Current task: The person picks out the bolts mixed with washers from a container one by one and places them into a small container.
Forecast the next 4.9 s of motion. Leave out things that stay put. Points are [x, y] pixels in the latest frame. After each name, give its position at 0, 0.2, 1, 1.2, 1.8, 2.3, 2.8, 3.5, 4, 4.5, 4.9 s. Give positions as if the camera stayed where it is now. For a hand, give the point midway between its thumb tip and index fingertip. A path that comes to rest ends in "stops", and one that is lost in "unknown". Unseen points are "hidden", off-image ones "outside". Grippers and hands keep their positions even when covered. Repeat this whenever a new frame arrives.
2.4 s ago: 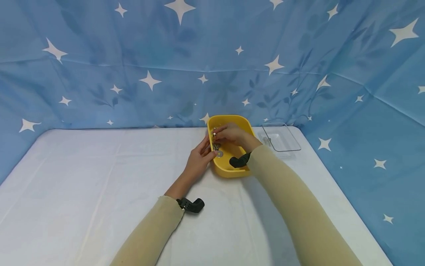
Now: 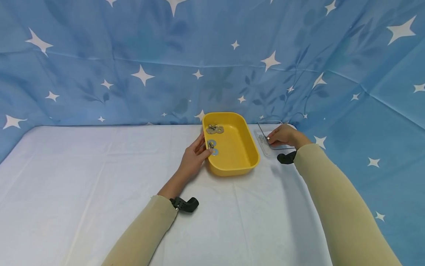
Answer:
small silver bolt: hidden hidden hidden hidden [210, 148] [210, 148] [211, 149] [211, 149] [227, 140] [254, 127] [268, 129]
right hand: [272, 141] [271, 141] [261, 124] [251, 124] [224, 141] [216, 148] [213, 148] [212, 149] [230, 141] [256, 128] [269, 130]

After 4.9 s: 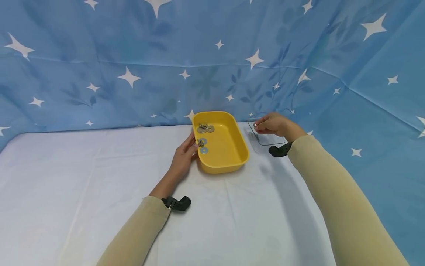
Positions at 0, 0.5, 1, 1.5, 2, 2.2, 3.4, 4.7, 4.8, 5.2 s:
small silver bolt: [202, 143] [202, 143] [202, 143] [202, 143] [202, 143] [202, 143] [199, 143] [208, 140] [210, 138] [225, 132]
right hand: [257, 127] [262, 132] [260, 134] [261, 130] [240, 119] [223, 125] [201, 140] [210, 139] [212, 137] [227, 130]

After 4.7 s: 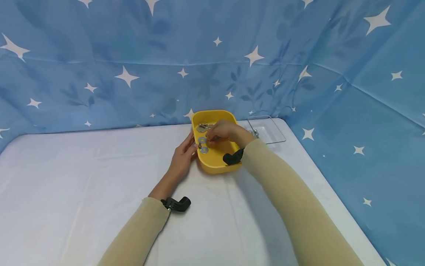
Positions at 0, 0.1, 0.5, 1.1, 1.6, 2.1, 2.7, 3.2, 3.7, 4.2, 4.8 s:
small silver bolt: [207, 140] [210, 138] [224, 131] [255, 126] [264, 132] [258, 136] [259, 137] hidden hidden hidden hidden
right hand: [210, 138] [212, 136] [227, 129] [257, 123] [266, 130] [263, 135] [264, 134] [254, 122] [224, 126] [209, 138] [201, 143]

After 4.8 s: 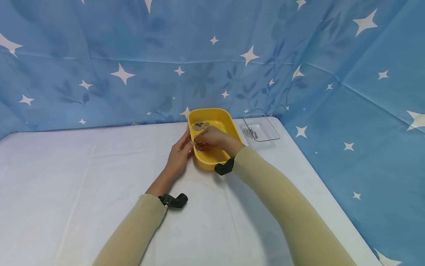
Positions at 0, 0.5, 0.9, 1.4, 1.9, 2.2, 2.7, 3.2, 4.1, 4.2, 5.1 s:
small silver bolt: [195, 143] [196, 143] [204, 136] [230, 121] [249, 116] [255, 123] [255, 131] [254, 132] hidden hidden hidden
right hand: [197, 141] [197, 142] [207, 136] [232, 121] [251, 118] [258, 123] [260, 129] [259, 129] [238, 114] [230, 114] [205, 121]

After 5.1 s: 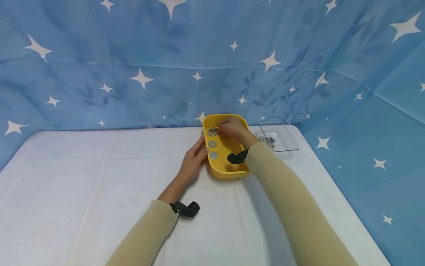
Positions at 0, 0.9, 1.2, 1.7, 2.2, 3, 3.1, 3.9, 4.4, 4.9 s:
small silver bolt: [214, 130] [214, 130] [209, 134] [210, 135] [213, 131] [262, 125] [266, 127] [272, 141] [271, 139] hidden
right hand: [220, 126] [214, 128] [212, 132] [212, 133] [216, 130] [264, 125] [268, 127] [275, 141] [277, 138] [265, 122]

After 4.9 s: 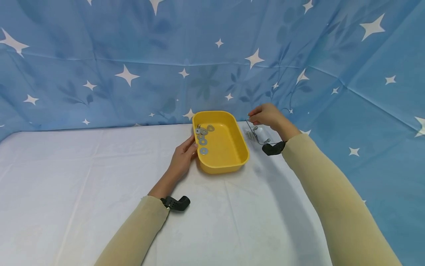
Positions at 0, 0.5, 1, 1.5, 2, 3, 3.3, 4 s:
small silver bolt: [199, 127] [199, 127] [199, 127] [199, 127] [197, 127] [226, 115] [242, 119] [262, 129]
right hand: [251, 118] [224, 116] [207, 122] [203, 125] [199, 127] [227, 117] [244, 119] [264, 128]

